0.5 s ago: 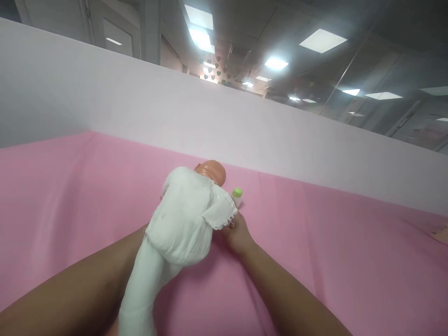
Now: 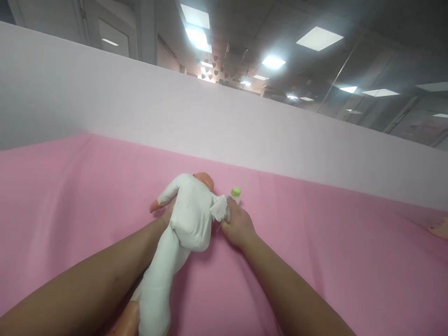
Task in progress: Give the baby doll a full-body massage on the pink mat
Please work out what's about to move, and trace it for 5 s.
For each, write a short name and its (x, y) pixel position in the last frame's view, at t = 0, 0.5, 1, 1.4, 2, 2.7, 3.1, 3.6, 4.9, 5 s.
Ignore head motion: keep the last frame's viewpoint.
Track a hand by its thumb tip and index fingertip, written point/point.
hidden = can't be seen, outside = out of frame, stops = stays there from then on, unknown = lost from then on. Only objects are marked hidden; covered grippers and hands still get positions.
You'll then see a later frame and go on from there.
baby doll in white outfit: (192, 213) (211, 219) (213, 220) (205, 212) (201, 209) (202, 207) (200, 208) (197, 207) (199, 214) (199, 214)
right hand: (223, 220)/(222, 207) (228, 217)/(228, 216) (227, 219)/(228, 218) (226, 214)/(225, 217) (201, 240)/(212, 202) (209, 228)/(218, 200) (209, 230)/(213, 217) (205, 232)/(203, 220) (206, 226)/(202, 215) (204, 228)/(201, 219)

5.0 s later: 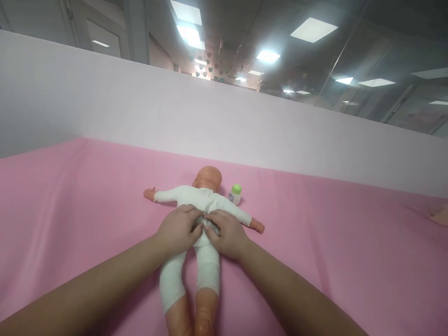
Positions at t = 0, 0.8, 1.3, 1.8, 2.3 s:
left hand: (200, 226)/(205, 221) (202, 223)/(206, 219) (202, 208)/(203, 211) (201, 209)/(205, 205) (201, 209)/(206, 198)
right hand: (206, 230)/(202, 221) (208, 225)/(204, 219) (207, 212)/(206, 210) (207, 211)/(204, 202) (206, 213)/(205, 198)

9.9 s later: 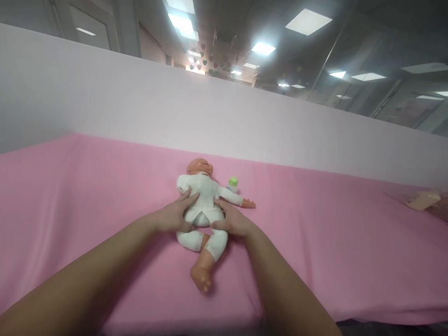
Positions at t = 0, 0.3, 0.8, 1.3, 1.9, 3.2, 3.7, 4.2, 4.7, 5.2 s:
baby doll in white outfit: (201, 201) (199, 200) (199, 200) (200, 199) (198, 205) (196, 201) (193, 206) (196, 208) stops
left hand: (192, 230)/(195, 194) (179, 228)/(195, 195) (183, 216)/(174, 214) (196, 234)/(183, 224) (192, 186)/(181, 193) (182, 181)/(187, 176) (188, 175)/(187, 166) (197, 173)/(190, 166) stops
right hand: (212, 227)/(209, 201) (214, 233)/(211, 199) (215, 208)/(223, 213) (207, 234)/(215, 228) (213, 199)/(219, 205) (208, 171)/(207, 173) (198, 179)/(213, 169) (203, 171)/(207, 166) (204, 174)/(206, 166) (200, 172)/(206, 164)

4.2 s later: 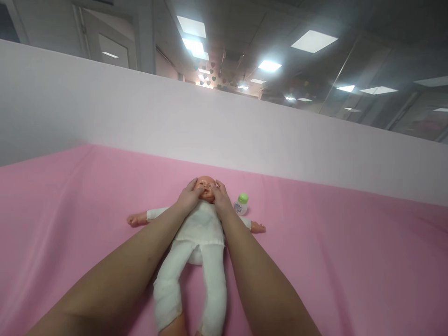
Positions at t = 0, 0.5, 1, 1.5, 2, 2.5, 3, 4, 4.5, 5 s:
baby doll in white outfit: (201, 227) (201, 226) (203, 228) (204, 228) (205, 229) (204, 229) (204, 230) (201, 234) stops

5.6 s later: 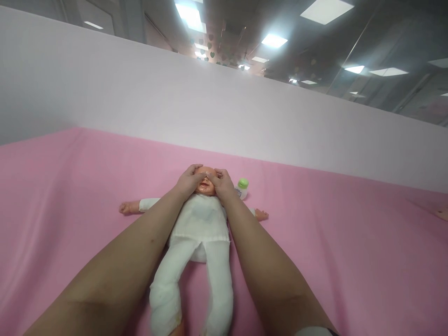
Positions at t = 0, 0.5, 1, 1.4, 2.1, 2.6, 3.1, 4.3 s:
left hand: (205, 176)/(203, 168) (198, 175)/(198, 166) (205, 175)/(202, 168) (199, 174)/(199, 166) (204, 173)/(201, 169) (196, 179)/(199, 183) (206, 191)/(201, 184) (204, 187)/(201, 183)
right hand: (207, 175)/(213, 170) (212, 177)/(212, 169) (206, 175)/(213, 170) (214, 176)/(214, 170) (211, 173)/(213, 172) (221, 182)/(216, 182) (204, 192)/(212, 180) (203, 189)/(212, 182)

